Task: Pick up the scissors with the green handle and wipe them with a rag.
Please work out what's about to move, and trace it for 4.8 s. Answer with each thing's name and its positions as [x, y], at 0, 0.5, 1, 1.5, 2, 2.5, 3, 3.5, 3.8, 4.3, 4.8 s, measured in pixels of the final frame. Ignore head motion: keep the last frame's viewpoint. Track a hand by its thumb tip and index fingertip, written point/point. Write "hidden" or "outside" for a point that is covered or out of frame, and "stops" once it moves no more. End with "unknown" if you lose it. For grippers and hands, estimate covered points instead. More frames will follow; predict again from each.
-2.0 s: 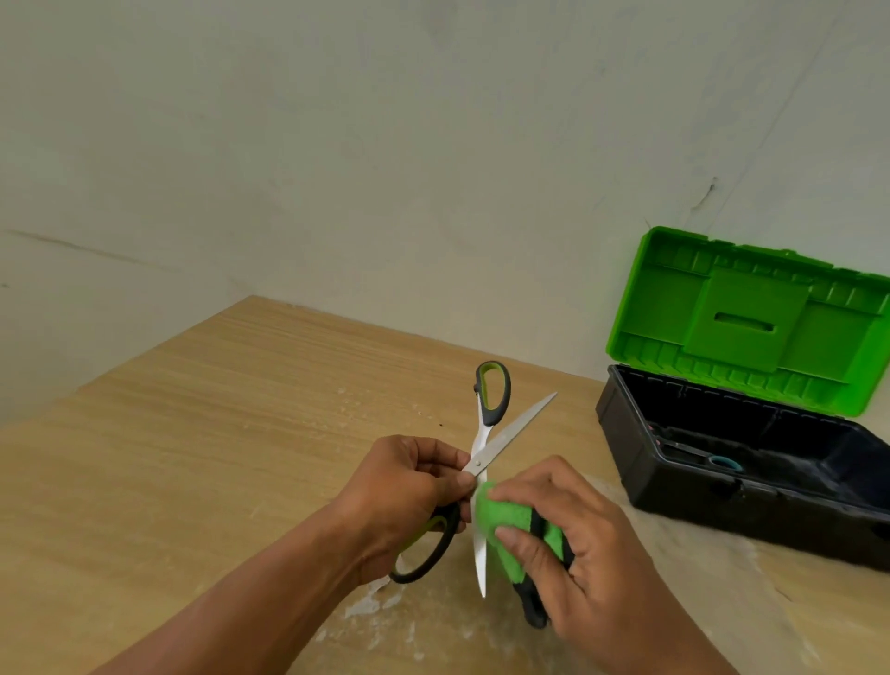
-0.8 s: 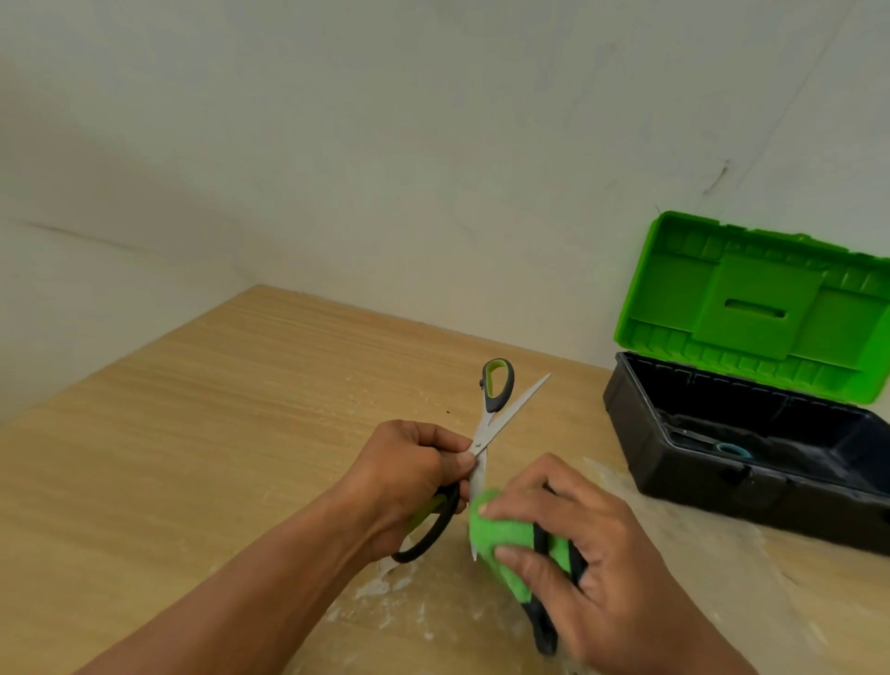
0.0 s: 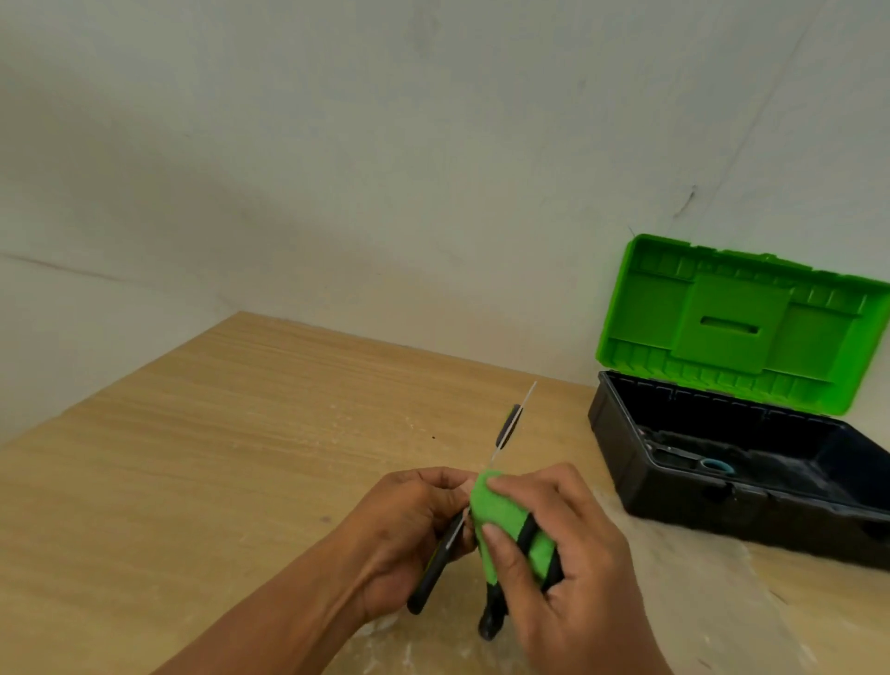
scissors with green and grey handles: [492, 461] [473, 471] [486, 486] [500, 474] [519, 516] [504, 516] [485, 493] [502, 512] [491, 499] [489, 506] [495, 517]
green rag with black trim: [512, 532] [531, 537] [581, 496] [537, 516] [584, 492] [597, 484] [541, 500] [553, 522] [563, 492] [550, 502] [533, 502]
left hand: [481, 495]/[496, 495] [464, 488]/[466, 487] [483, 496]/[472, 497] [503, 509]/[499, 487] [514, 529]/[519, 510] [491, 526]/[499, 507] [477, 503]/[480, 490] [496, 520]/[501, 507] [485, 508]/[491, 493] [486, 511]/[492, 497] [493, 517]/[498, 503]
right hand: [486, 525]/[486, 484] [507, 544]/[502, 509] [559, 493]/[572, 460] [512, 504]/[524, 475] [562, 475]/[568, 457] [578, 465]/[587, 450] [528, 545]/[523, 463] [521, 514]/[533, 479] [556, 540]/[541, 468] [531, 515]/[542, 481] [530, 515]/[518, 473]

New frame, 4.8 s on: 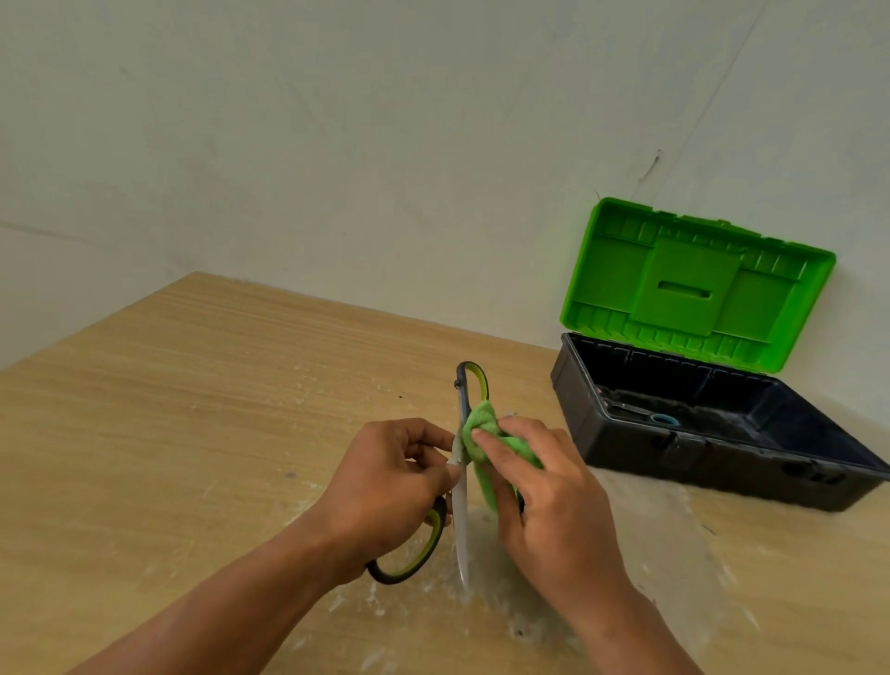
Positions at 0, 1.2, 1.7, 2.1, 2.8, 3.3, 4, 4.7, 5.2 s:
scissors with green and grey handles: [458, 466] [457, 455] [451, 481] [460, 455] [461, 448] [466, 453] [461, 454] [459, 451] [462, 445]
green rag with black trim: [494, 452] [495, 453] [486, 460] [509, 443] [529, 430] [538, 428] [520, 442] [498, 444] [510, 440]
right hand: [491, 464]/[481, 426] [487, 463]/[483, 427] [476, 470]/[464, 437] [502, 453]/[495, 421] [522, 435]/[517, 399] [535, 438]/[532, 401] [511, 450]/[508, 414] [486, 459]/[481, 427] [500, 446]/[496, 411]

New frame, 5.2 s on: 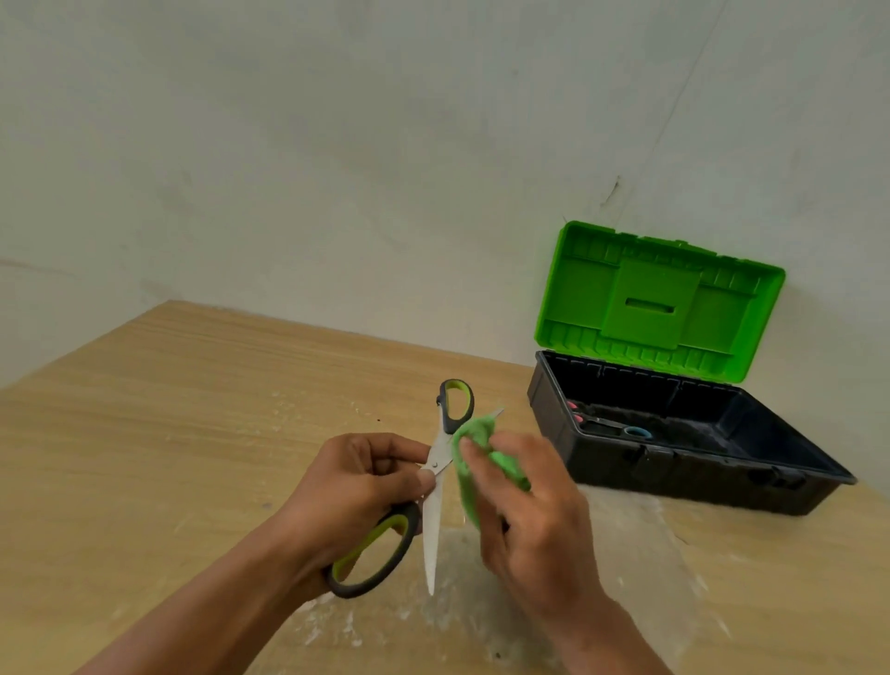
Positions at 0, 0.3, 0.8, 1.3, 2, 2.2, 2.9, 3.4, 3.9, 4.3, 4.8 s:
scissors with green and grey handles: [435, 466] [434, 467] [435, 464] [414, 447] [403, 428] [388, 430] [441, 462] [444, 463] [433, 463] [437, 479] [443, 487]
green rag with black trim: [483, 459] [474, 467] [478, 462] [517, 475] [529, 513] [525, 513] [527, 519] [503, 525] [499, 513] [472, 468] [473, 472]
left hand: [429, 482]/[439, 473] [424, 481]/[440, 476] [429, 481]/[437, 471] [410, 460]/[412, 441] [399, 433]/[399, 429] [397, 437]/[400, 435] [425, 472]/[435, 458] [438, 479]/[436, 445] [435, 485]/[433, 431] [440, 489]/[446, 456] [438, 495]/[454, 464]
right hand: [473, 466]/[469, 431] [465, 476]/[459, 434] [467, 472]/[458, 433] [512, 457]/[509, 420] [517, 454]/[516, 422] [515, 456]/[513, 425] [511, 460]/[510, 427] [487, 473]/[485, 436] [490, 467]/[491, 431] [468, 489]/[461, 450] [470, 498]/[456, 458]

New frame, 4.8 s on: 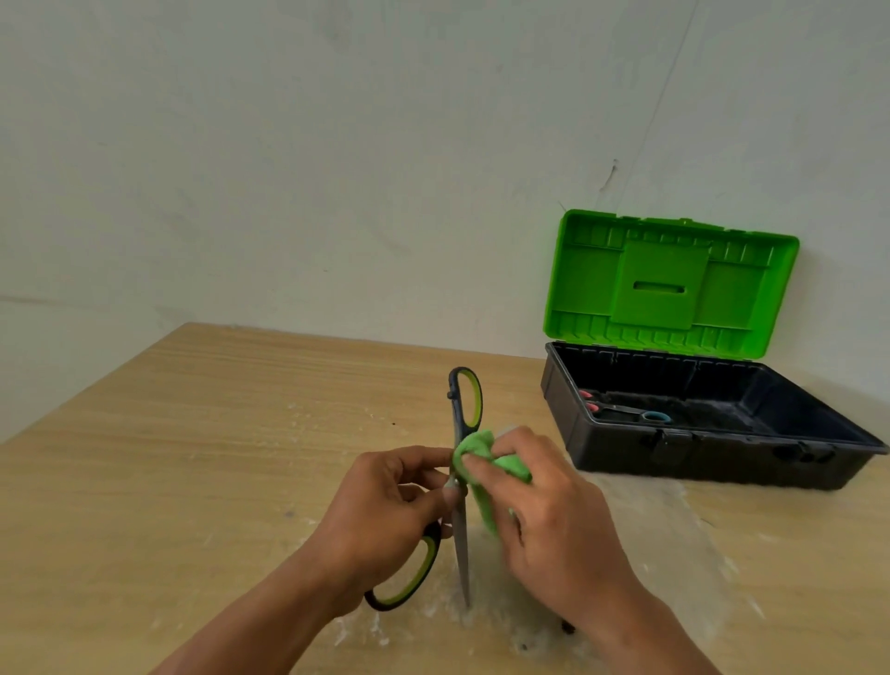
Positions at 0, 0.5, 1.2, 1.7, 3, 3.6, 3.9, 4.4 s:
scissors with green and grey handles: [458, 484] [449, 476] [458, 483] [449, 472] [440, 473] [426, 473] [422, 462] [423, 459]
green rag with black trim: [487, 468] [488, 468] [527, 444] [505, 449] [474, 476] [456, 486] [450, 495] [455, 495]
left hand: [454, 492]/[467, 461] [442, 486]/[455, 464] [447, 490]/[467, 466] [441, 483]/[453, 464] [435, 483]/[455, 462] [418, 475]/[429, 452] [413, 475]/[427, 453] [412, 470]/[427, 451]
right hand: [485, 493]/[469, 455] [480, 492]/[468, 452] [518, 461]/[513, 420] [499, 457]/[491, 424] [464, 498]/[452, 456] [461, 497]/[432, 476] [454, 507]/[426, 488] [454, 501]/[423, 480]

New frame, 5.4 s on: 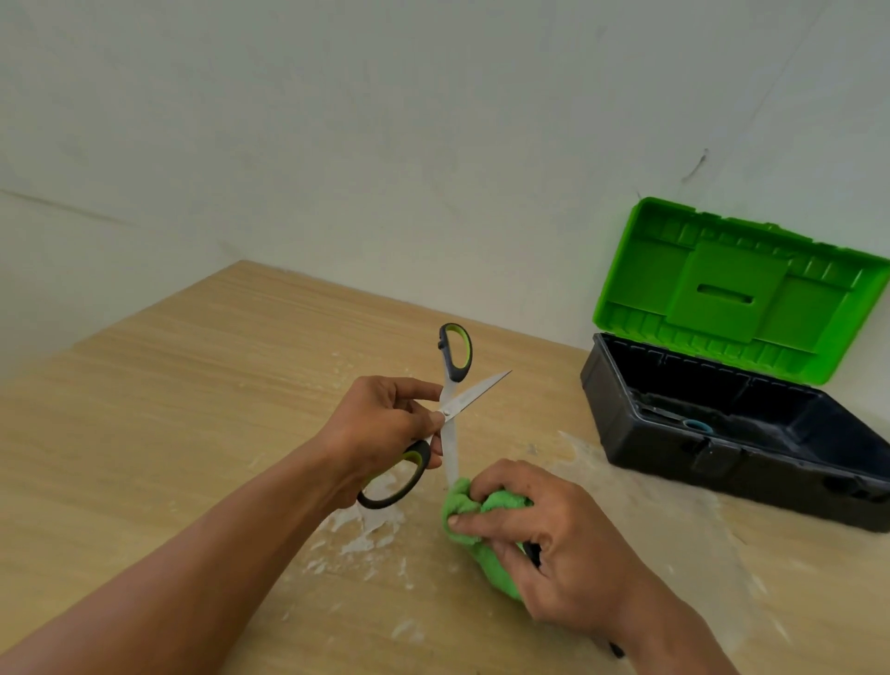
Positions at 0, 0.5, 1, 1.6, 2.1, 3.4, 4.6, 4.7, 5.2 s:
scissors with green and grey handles: [448, 412] [473, 426] [474, 426] [467, 423] [480, 428] [465, 410] [610, 376] [624, 368] [688, 372]
green rag with black trim: [489, 534] [513, 488] [514, 505] [504, 548] [511, 449] [564, 502] [548, 491] stops
left hand: [435, 420]/[441, 402] [461, 435]/[479, 421] [463, 438]/[480, 427] [457, 435]/[473, 424] [475, 437]/[494, 425] [460, 421]/[463, 403] [561, 376]/[560, 371] [581, 385]/[586, 374] [665, 359]/[669, 347]
right hand: [486, 533]/[444, 520] [503, 464]/[485, 427] [506, 468]/[488, 429] [484, 504]/[459, 486] [509, 449]/[500, 414] [579, 443]/[584, 446] [617, 425]/[611, 407] [628, 413]/[626, 396] [732, 369]/[720, 322]

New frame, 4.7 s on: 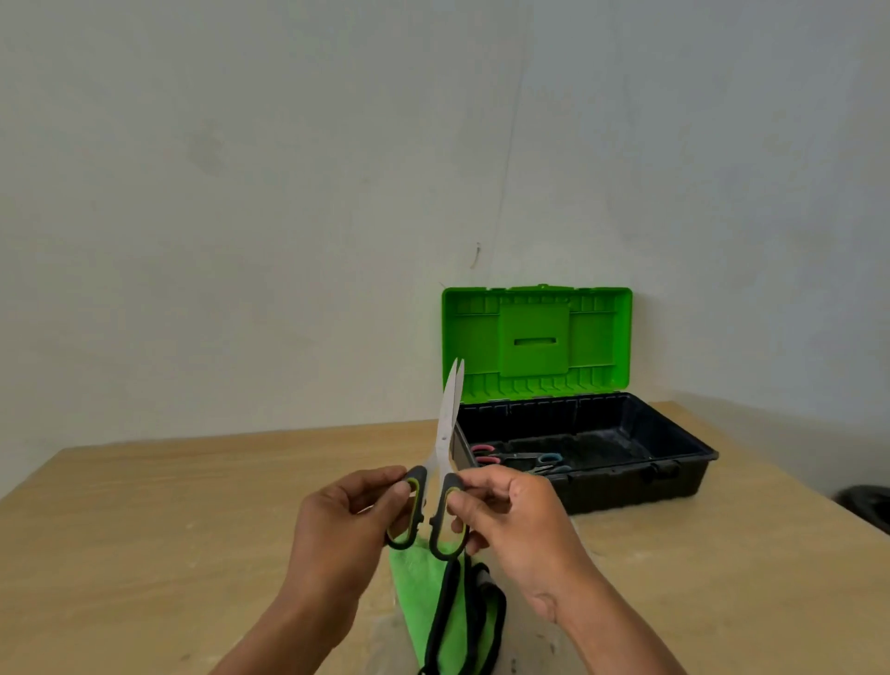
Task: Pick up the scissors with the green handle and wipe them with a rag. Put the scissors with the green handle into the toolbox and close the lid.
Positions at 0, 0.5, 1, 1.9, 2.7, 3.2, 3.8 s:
scissors with green and grey handles: [439, 459] [501, 435] [586, 403] [593, 450] [593, 450] [593, 450] hidden
green lid of the black toolbox: [537, 342] [537, 342] [537, 342] [537, 342] [531, 340] [572, 359] [575, 421]
left hand: [405, 491]/[408, 479] [480, 431]/[480, 421] [522, 411]/[505, 389] [484, 393]/[469, 366] [470, 319]/[443, 279] [489, 366]/[477, 331] [497, 478]/[494, 438]
right hand: [451, 500]/[445, 485] [531, 421]/[511, 386] [600, 415]/[601, 413] [591, 420]/[599, 420] [596, 310]/[603, 279] [670, 354]/[675, 337] [682, 456]/[692, 422]

